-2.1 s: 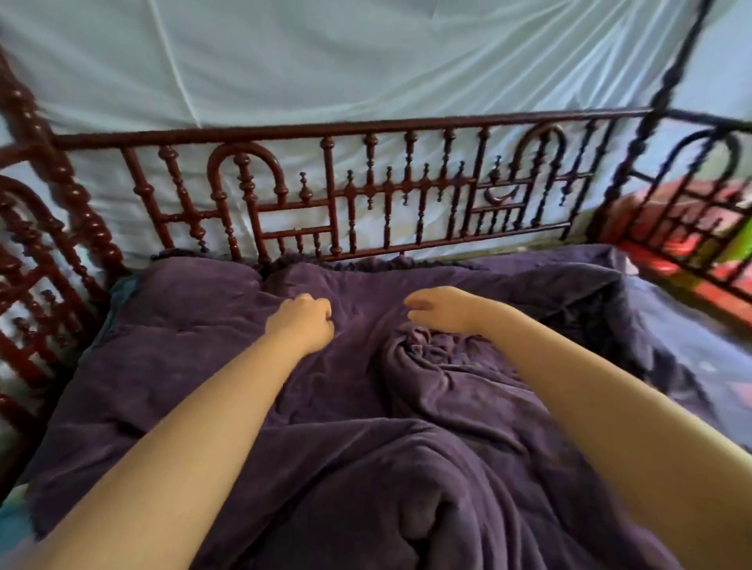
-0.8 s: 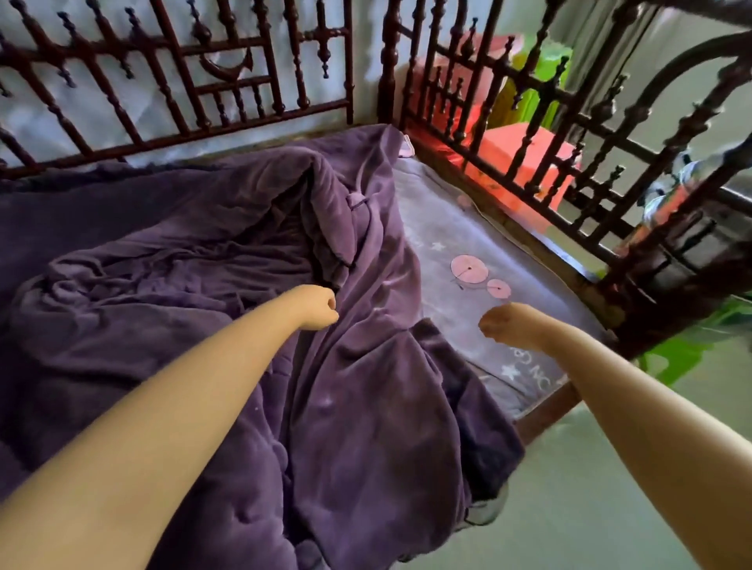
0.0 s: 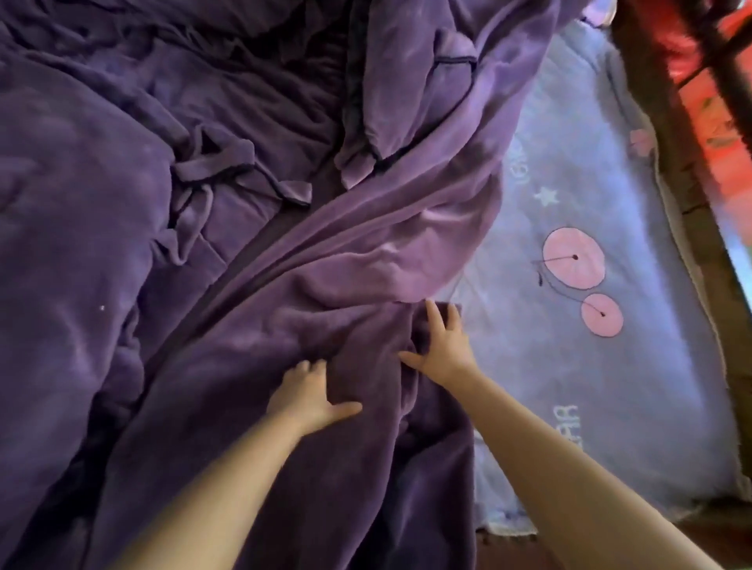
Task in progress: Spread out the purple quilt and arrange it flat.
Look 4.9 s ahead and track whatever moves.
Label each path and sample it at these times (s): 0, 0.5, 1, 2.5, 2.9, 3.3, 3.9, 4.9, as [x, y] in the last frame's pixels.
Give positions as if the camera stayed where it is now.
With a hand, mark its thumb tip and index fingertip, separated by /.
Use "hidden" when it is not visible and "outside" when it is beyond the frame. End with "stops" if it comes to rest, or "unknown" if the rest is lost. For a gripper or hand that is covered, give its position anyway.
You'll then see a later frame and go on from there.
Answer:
purple ruffled quilt: [117, 165] [117, 165] [117, 165] [117, 165] [117, 165] [117, 165] outside outside
purple plush bed sheet: [329, 364] [324, 380] [356, 375] [619, 389] [725, 447] [596, 422] outside outside
left hand: [359, 399]/[320, 356] [388, 394]/[393, 382] [460, 535]/[450, 523] [609, 533]/[576, 508] [673, 530]/[634, 520] [566, 496]/[563, 525] outside/[43, 569] outside
right hand: [402, 352]/[428, 297] [508, 367]/[486, 357] [620, 508]/[615, 498] [728, 480]/[725, 478] outside [748, 488]/outside [395, 452]/[401, 438] outside

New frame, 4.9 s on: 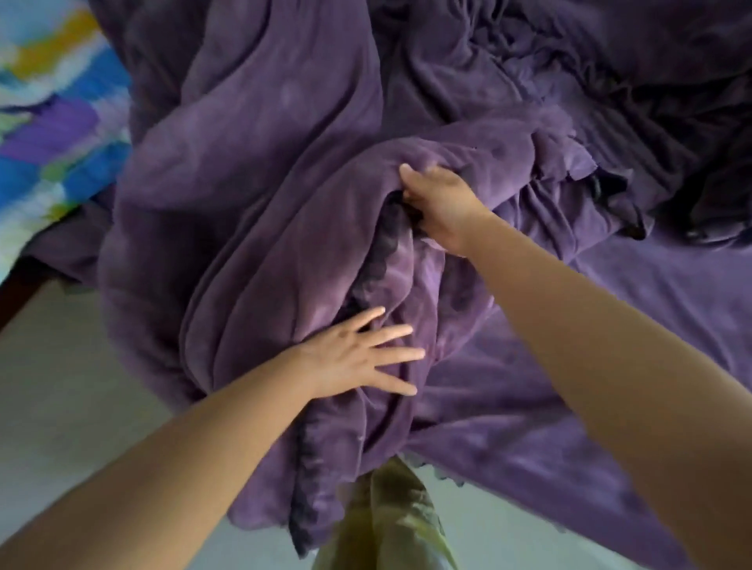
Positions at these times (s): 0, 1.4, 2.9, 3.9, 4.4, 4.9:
purple ruffled quilt: [341, 200] [191, 184] [207, 109] [672, 155] stops
purple plush bed sheet: [564, 400] [564, 400] [491, 374] [712, 387] stops
left hand: [374, 353]/[414, 376] [266, 428]/[280, 409] [186, 180]/[197, 187] [587, 399]/[569, 378] outside outside
right hand: [398, 168]/[409, 184] [330, 198]/[295, 203] [296, 391]/[304, 380] [673, 499]/[660, 483] outside outside

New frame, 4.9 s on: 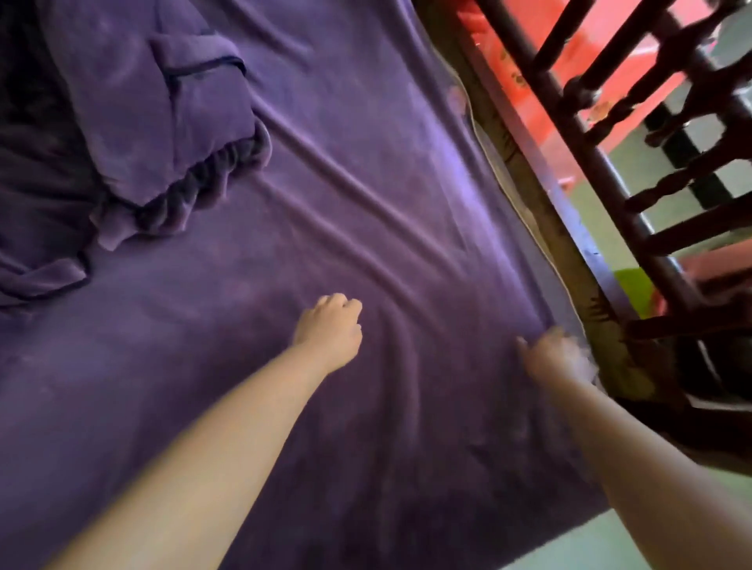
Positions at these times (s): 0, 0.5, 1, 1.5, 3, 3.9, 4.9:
purple ruffled quilt: [106, 129] [106, 129] [106, 129] [106, 129] [106, 129] [106, 129] outside
purple plush bed sheet: [376, 306] [373, 295] [383, 294] [364, 209] [358, 147] [349, 74] [349, 74]
left hand: [356, 317]/[352, 304] [460, 343]/[449, 307] [440, 296]/[426, 279] [381, 203]/[365, 187] [316, 138]/[306, 127] [21, 249]/[10, 236] outside
right hand: [520, 340]/[562, 333] [598, 334]/[593, 327] [550, 334]/[548, 317] [472, 159]/[476, 163] [424, 119]/[420, 116] [258, 184]/[278, 202] [103, 95]/[137, 60]

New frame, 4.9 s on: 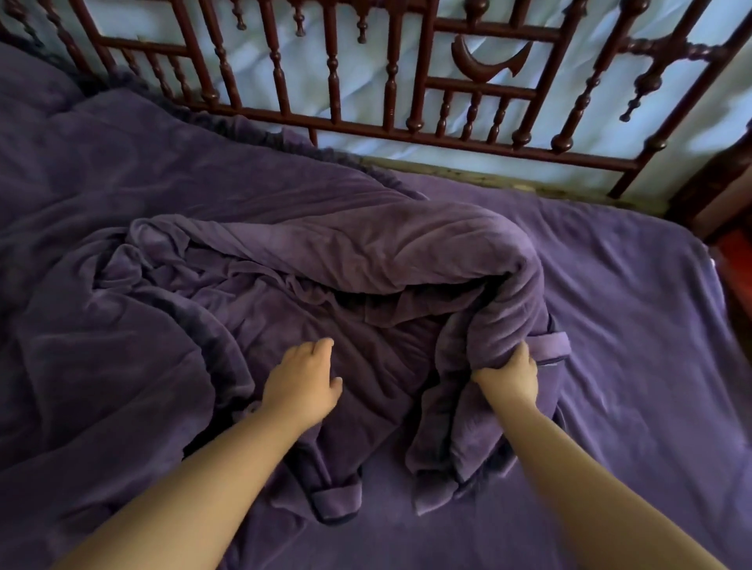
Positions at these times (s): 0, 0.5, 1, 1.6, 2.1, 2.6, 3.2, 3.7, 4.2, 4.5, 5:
purple ruffled quilt: [235, 306] [421, 278] [367, 381] [385, 383] [417, 420] [487, 367] [664, 167] [515, 303] [507, 296] [542, 280] [637, 262]
left hand: [341, 370]/[329, 333] [443, 307]/[440, 302] outside [438, 475]/[422, 446] [459, 475]/[443, 436] [558, 396]/[530, 379] outside/[717, 117] [589, 363]/[583, 322] [535, 322]/[529, 308] [594, 250]/[581, 249] [722, 261]/[706, 254]
right hand: [474, 369]/[506, 344] [650, 445]/[635, 455] outside outside [666, 561]/outside outside outside [659, 367]/[668, 381] [656, 313]/[656, 328] [739, 227]/[738, 224] outside

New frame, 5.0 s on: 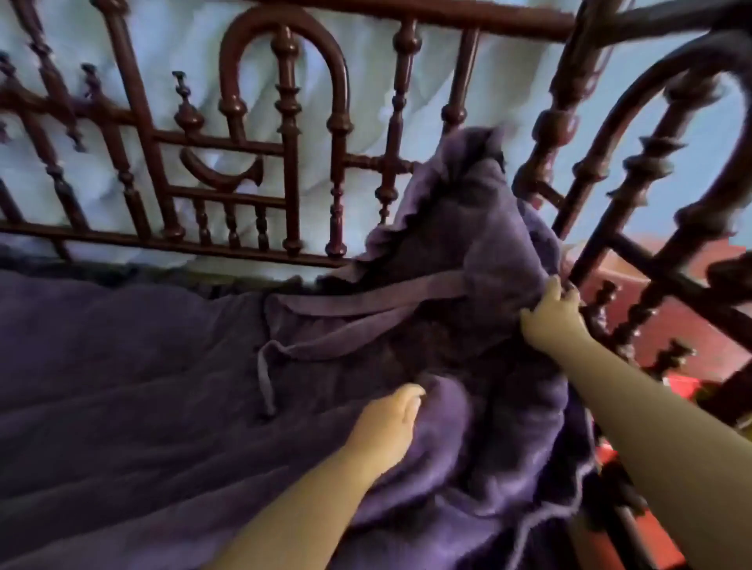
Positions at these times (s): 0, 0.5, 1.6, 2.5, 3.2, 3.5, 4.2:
purple ruffled quilt: [305, 411] [294, 486] outside hidden hidden hidden hidden
left hand: [419, 396]/[419, 383] [404, 490]/[409, 462] outside unknown
right hand: [521, 312]/[555, 277] [471, 508]/[477, 475] outside outside unknown

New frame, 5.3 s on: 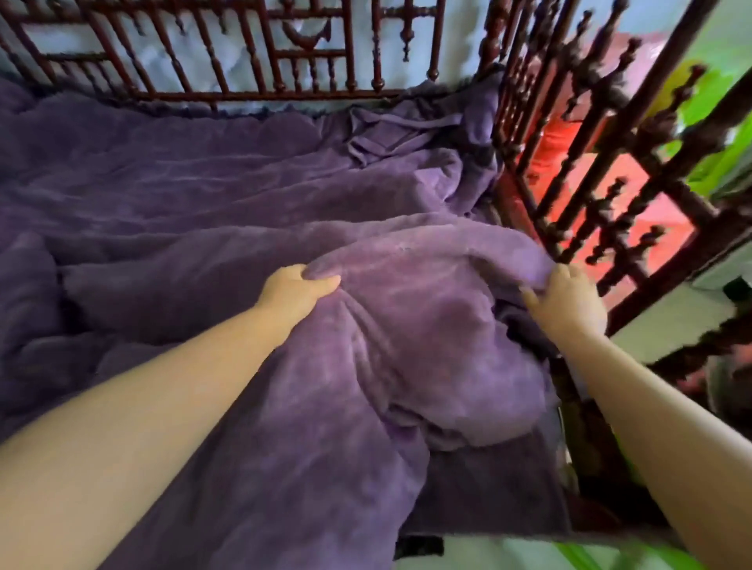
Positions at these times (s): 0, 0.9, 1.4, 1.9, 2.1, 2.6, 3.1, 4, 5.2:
purple ruffled quilt: [270, 282] [294, 338] [288, 358] [308, 409] [318, 306] [318, 306] [356, 261] [385, 265] [300, 334]
left hand: [338, 275]/[333, 283] [388, 481]/[395, 451] [316, 456]/[305, 487] outside [343, 502]/[357, 518] [379, 330]/[381, 328] [381, 331]/[375, 330] [416, 321]/[420, 321] [276, 475]/[283, 408]
right hand: [529, 286]/[554, 282] [521, 374]/[527, 370] [583, 413]/[574, 450] outside outside [506, 325]/[505, 330] [464, 261]/[453, 271] [526, 325]/[526, 308] [335, 440]/[380, 417]

